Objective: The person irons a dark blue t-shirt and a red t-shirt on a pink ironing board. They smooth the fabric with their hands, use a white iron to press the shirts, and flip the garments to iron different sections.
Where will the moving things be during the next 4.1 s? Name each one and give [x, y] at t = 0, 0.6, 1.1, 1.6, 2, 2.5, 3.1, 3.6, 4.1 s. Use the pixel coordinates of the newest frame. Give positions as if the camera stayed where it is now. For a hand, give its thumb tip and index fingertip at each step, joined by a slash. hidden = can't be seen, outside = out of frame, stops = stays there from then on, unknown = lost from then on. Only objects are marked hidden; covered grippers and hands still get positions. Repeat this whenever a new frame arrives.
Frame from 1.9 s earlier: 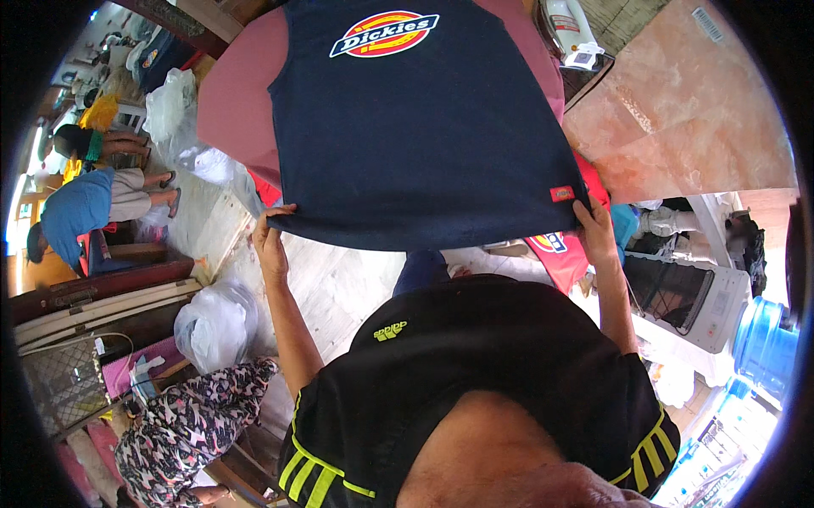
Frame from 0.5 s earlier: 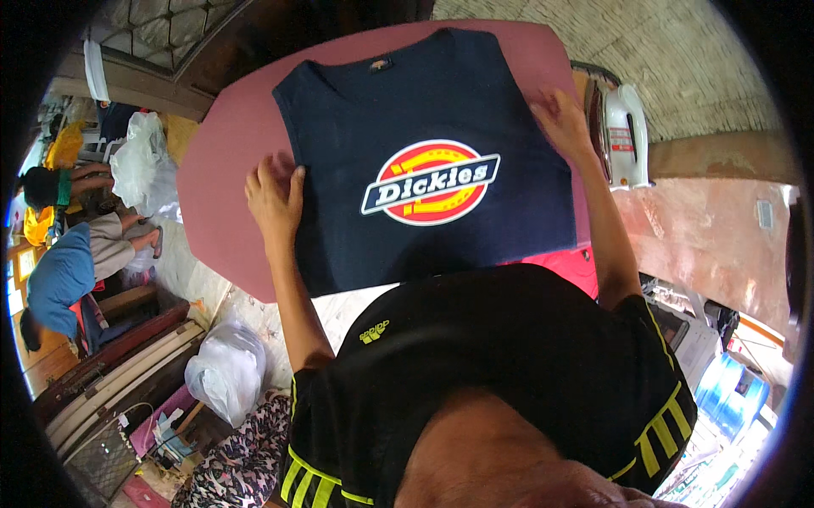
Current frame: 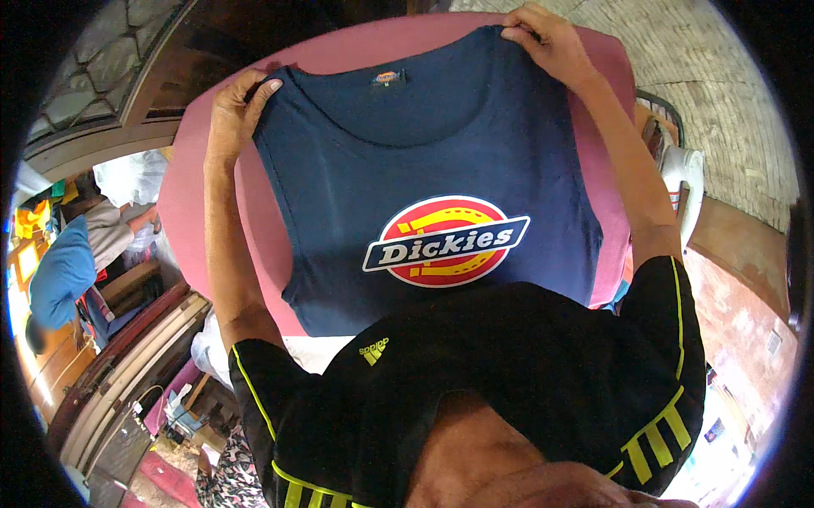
white clothes iron: [680, 190] [680, 190] [680, 190] [680, 190] [680, 190] [653, 182] [612, 270] [579, 210] [581, 196]
left hand: [279, 85]/[272, 82] [333, 110]/[287, 79] [400, 282]/[355, 246] [332, 290]/[300, 264] [547, 280]/[553, 238] [576, 268]/[596, 233] [533, 98]/[538, 59] [533, 47]/[518, 17] [540, 36]/[532, 27]
right hand: [506, 37]/[505, 24] [514, 75]/[516, 38] [560, 232]/[584, 200] [579, 221]/[596, 191] [597, 211]/[602, 199] [672, 175]/[672, 172] [637, 268]/[655, 246] [593, 198]/[614, 194] [594, 183]/[616, 170]

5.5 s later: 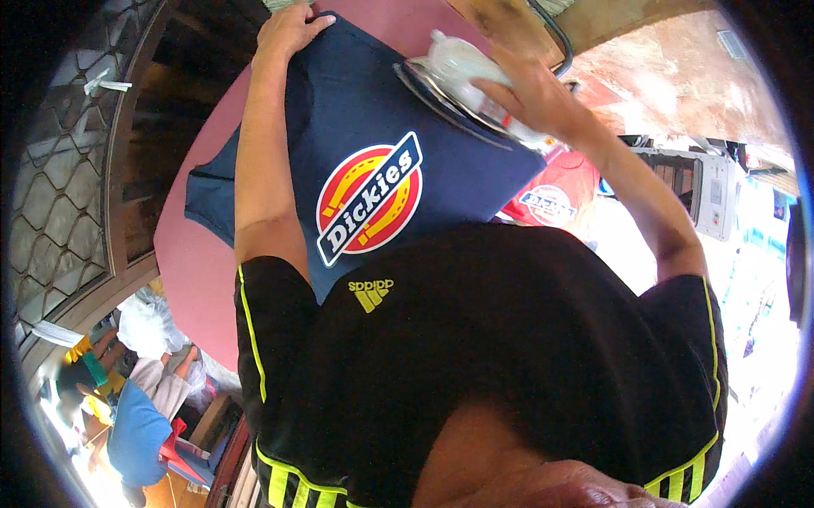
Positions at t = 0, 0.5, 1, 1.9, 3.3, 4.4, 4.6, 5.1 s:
white clothes iron: [473, 94] [399, 56] [381, 48] [362, 52] [280, 163] [231, 170] [226, 173] [238, 173]
left hand: [323, 21]/[307, 17] [304, 18]/[304, 17] [276, 47]/[276, 46] [282, 141]/[246, 144] [208, 197]/[198, 180] [194, 196]/[191, 196] stops
right hand: [472, 83]/[478, 56] [382, 33]/[397, 16] [346, 16]/outside [328, 34]/[326, 13] [259, 177]/[253, 143] [172, 173]/[195, 152] [174, 172]/[198, 153] [191, 175]/[211, 158]

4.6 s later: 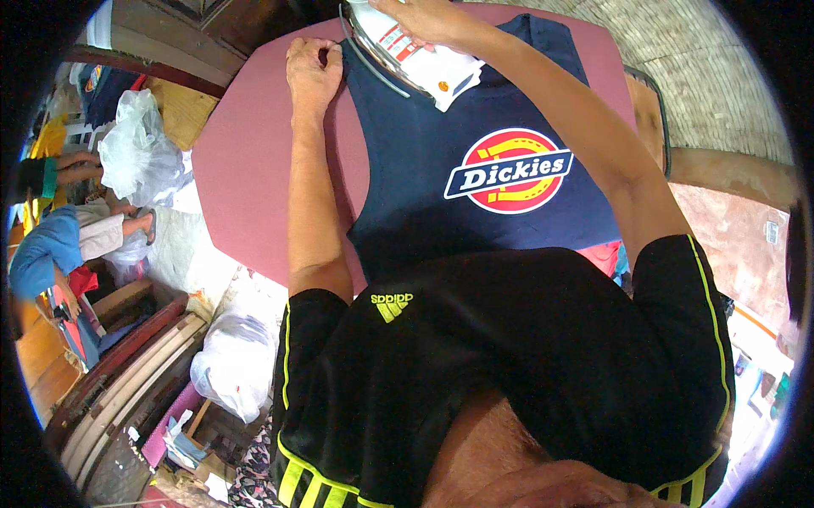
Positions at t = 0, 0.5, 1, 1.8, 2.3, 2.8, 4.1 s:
white clothes iron: [404, 51] [420, 59] [422, 63] [402, 179] [385, 251] [385, 258] [453, 267]
left hand: [336, 47]/[331, 45] [333, 47]/[328, 45] [334, 175]/[315, 187] [353, 245]/[329, 243] [364, 302]/[341, 316] [351, 330]/[338, 326] [365, 218]/[353, 218]
right hand: [371, 4]/[394, 14] [390, 20]/[405, 28] [390, 30]/[404, 24] [389, 166]/[384, 143] [374, 248]/[358, 228] [373, 274]/[355, 240] [459, 277]/[473, 249]

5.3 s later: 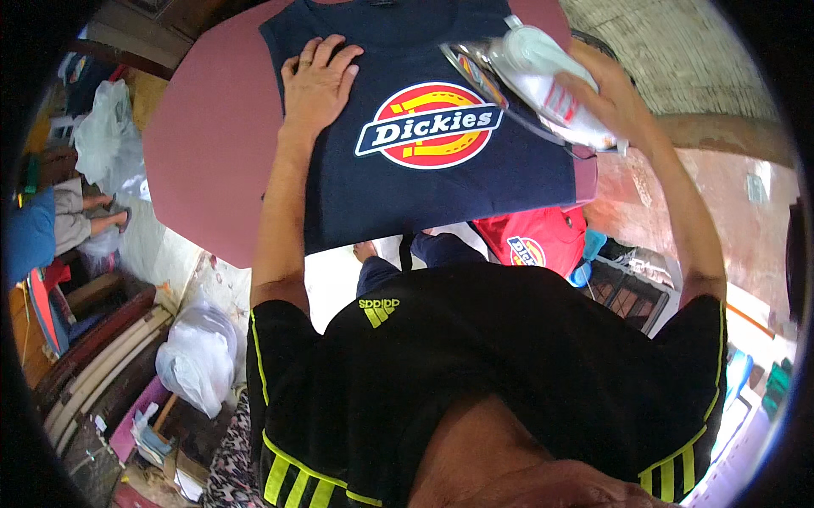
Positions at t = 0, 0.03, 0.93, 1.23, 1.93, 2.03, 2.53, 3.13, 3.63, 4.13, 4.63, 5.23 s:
white clothes iron: [541, 89] [529, 75] [423, 50] [419, 51] [449, 26] [415, 31] [321, 36] [334, 31] [593, 40] [547, 85] [492, 44] [511, 33]
left hand: [353, 68]/[352, 47] [350, 67]/[350, 46] [299, 52]/[297, 27] [301, 54]/[300, 29] [292, 26]/[279, 10] [290, 22]/[281, 11] [253, 44]/[254, 44] [254, 48]/[251, 46] [569, 166]/[577, 130] [429, 92]/[416, 58] [429, 96]/[415, 61] [436, 95]/[425, 58]
right hand: [552, 79]/[548, 69] [543, 65]/[539, 52] [406, 33]/[417, 19] [415, 41]/[425, 24] outside outside/[406, 5] outside outside outside [550, 61]/[544, 43] outside/[495, 1] outside/[520, 8]

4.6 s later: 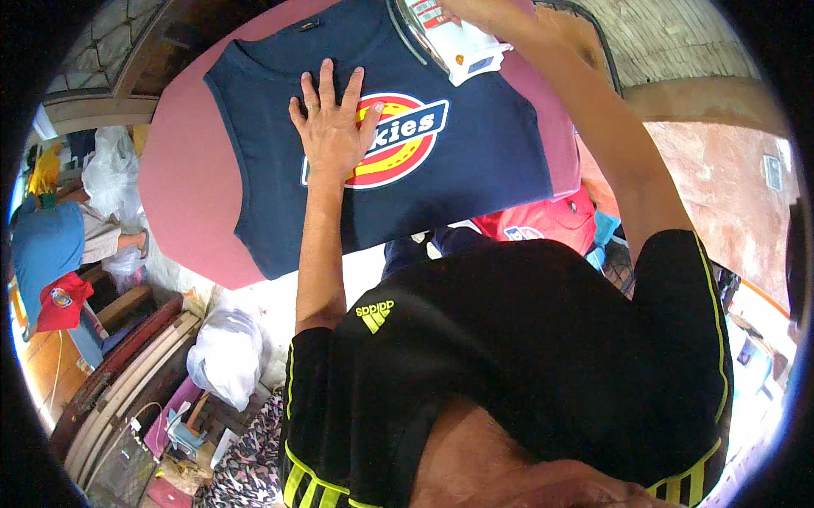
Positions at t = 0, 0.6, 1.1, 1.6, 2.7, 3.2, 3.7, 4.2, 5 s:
white clothes iron: [445, 32] [468, 15] [443, 10] [485, 44] [336, 59] [282, 51] [279, 37] [291, 43] [289, 68]
left hand: [382, 100]/[363, 66] [390, 98]/[371, 62] [391, 103]/[365, 65] [458, 156]/[432, 111] [259, 131]/[238, 114] [256, 155]/[237, 146] [226, 84]/[219, 81] [226, 64]/[222, 67] [220, 64]/[225, 69]
right hand: outside outside outside outside [318, 42]/[321, 30] [233, 32]/[256, 15] [219, 16]/outside [232, 18]/[267, 10] [225, 39]/[253, 23]

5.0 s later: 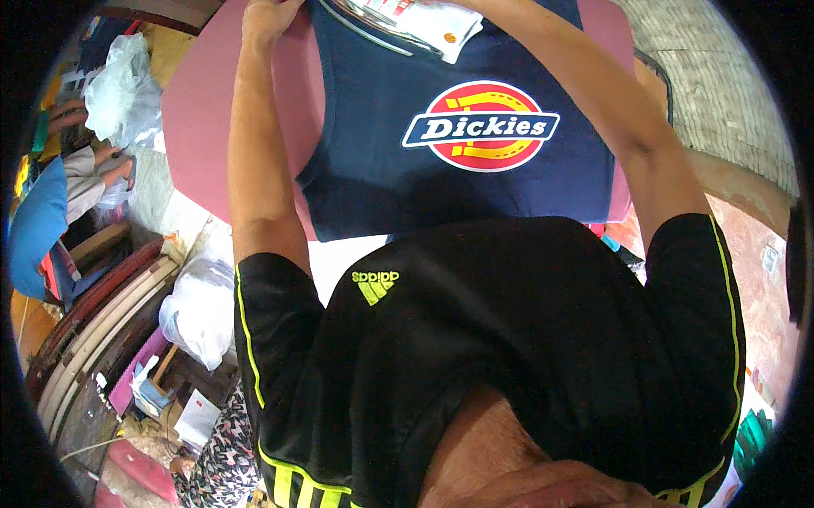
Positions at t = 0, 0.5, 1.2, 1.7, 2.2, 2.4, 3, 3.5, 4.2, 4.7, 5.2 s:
white clothes iron: [402, 22] [433, 8] [372, 8] [351, 91] [329, 54] outside [580, 68] [498, 45] [563, 65] [688, 203] [654, 130]
left hand: outside outside [329, 157]/[299, 166] [299, 175]/[293, 170] [413, 135]/[392, 115] [498, 108]/[475, 59] [490, 112]/[488, 102] [384, 16]/outside [381, 14]/outside [440, 50]/[438, 4] [419, 122]/[406, 75]
right hand: outside outside outside [354, 81]/[347, 57] [305, 40]/[313, 20] outside [603, 61]/[604, 49] [500, 29]/[515, 14] [582, 62]/[588, 46] [713, 172]/[704, 182] [679, 110]/[675, 114]

